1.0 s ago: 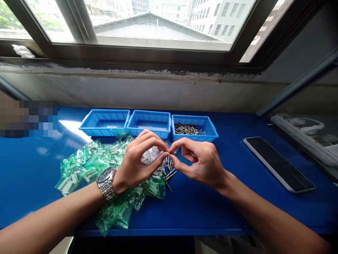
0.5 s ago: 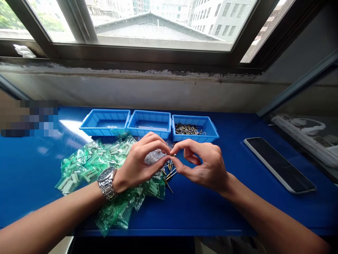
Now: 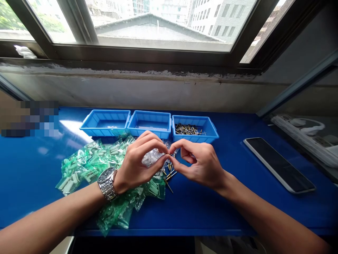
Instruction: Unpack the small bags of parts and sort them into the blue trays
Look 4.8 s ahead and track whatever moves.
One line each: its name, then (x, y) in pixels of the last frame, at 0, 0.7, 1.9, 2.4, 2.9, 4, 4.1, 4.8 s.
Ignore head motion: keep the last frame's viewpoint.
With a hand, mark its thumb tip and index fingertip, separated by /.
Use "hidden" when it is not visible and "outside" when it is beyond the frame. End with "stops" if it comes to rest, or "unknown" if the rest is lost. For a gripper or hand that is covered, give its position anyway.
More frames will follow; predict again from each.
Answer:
thin black and gold metal pin: (172, 176) (172, 176) (172, 176) (170, 179) (171, 151) (171, 156) (171, 153) (169, 150)
left hand: (170, 155)/(169, 154) (169, 154)/(169, 153) (163, 148)/(169, 149) (164, 149)/(169, 150) (167, 153)/(168, 142) (172, 156)/(172, 154) (171, 155)/(172, 153) (168, 151)/(169, 150)
right hand: (170, 158)/(170, 154) (172, 157)/(171, 154) (179, 172)/(177, 170) (182, 175)/(181, 177) (179, 153)/(179, 153) (172, 156)/(172, 155) (173, 154)/(175, 154) (175, 152)/(174, 153)

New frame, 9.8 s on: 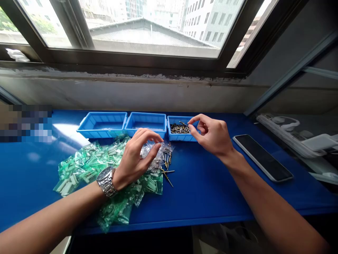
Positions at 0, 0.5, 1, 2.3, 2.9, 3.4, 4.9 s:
thin black and gold metal pin: (168, 171) (168, 171) (167, 172) (167, 149) stops
left hand: (161, 144)/(162, 143) (162, 146)/(162, 154) (161, 145)/(161, 154) (165, 150)/(165, 150) (165, 154)/(166, 154) (165, 151)/(165, 151) (169, 154)/(167, 152)
right hand: (191, 127)/(190, 127) (175, 174)/(176, 171) (177, 173)/(177, 170) (171, 153)/(171, 152) (171, 153)/(172, 153) stops

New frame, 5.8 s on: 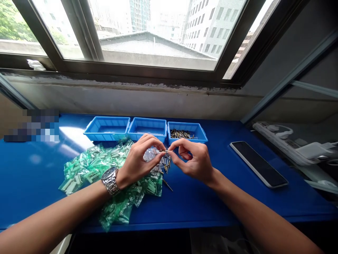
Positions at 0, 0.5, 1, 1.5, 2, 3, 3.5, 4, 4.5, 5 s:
thin black and gold metal pin: (167, 185) (167, 185) (167, 185) (167, 185) (167, 185) (167, 185) (170, 182) (166, 150) (167, 155) (166, 154)
left hand: (167, 152)/(165, 152) (166, 152)/(165, 151) (166, 151)/(165, 151) (165, 154)/(165, 154) (165, 152)/(164, 153) (159, 147)/(159, 157) (161, 148)/(161, 159) (163, 152)/(166, 151) (166, 155)/(166, 156) (166, 154)/(165, 153)
right hand: (169, 153)/(171, 153) (168, 153)/(169, 154) (169, 152)/(170, 152) (169, 154)/(169, 154) (170, 152)/(170, 153) (173, 168)/(181, 171) (179, 182)/(182, 186) (172, 159)/(173, 160) (170, 159)/(171, 158) (171, 156)/(169, 155)

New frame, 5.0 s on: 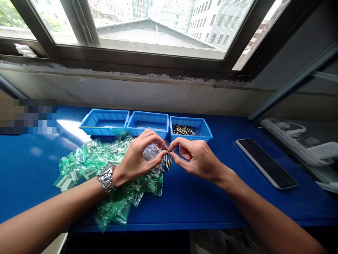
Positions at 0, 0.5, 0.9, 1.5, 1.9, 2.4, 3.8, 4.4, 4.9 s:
left hand: (167, 151)/(167, 151) (170, 156)/(169, 155) (166, 153)/(167, 151) (170, 156)/(168, 155) (167, 153)/(167, 152) (170, 154)/(168, 153) (168, 151)/(167, 151) (166, 147)/(163, 148) (161, 143)/(164, 147)
right hand: (172, 154)/(171, 153) (171, 156)/(170, 156) (168, 155)/(168, 154) (169, 155)/(170, 155) (170, 154)/(169, 154) (171, 153)/(171, 153) (170, 153)/(169, 154) (182, 142)/(184, 143) (177, 167)/(172, 167)

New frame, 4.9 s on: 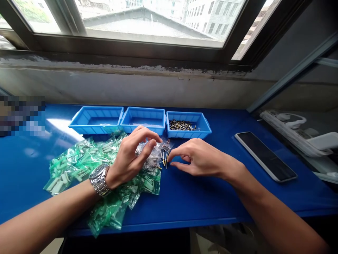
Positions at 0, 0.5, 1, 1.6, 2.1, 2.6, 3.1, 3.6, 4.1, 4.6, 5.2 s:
thin black and gold metal pin: (167, 162) (176, 159) (174, 166) (172, 158) (166, 150) (163, 147) (163, 145) (162, 147) stops
left hand: (156, 140)/(160, 144) (157, 142)/(161, 144) (156, 143)/(161, 144) (157, 145)/(162, 146) (166, 152)/(164, 152) (164, 148)/(163, 146) stops
right hand: (174, 164)/(169, 164) (177, 161)/(173, 164) (176, 164)/(180, 168) (175, 158)/(175, 157) (169, 151)/(171, 151) (165, 152)/(165, 152) (168, 146)/(167, 146) (165, 150)/(165, 149) (167, 148)/(168, 148) stops

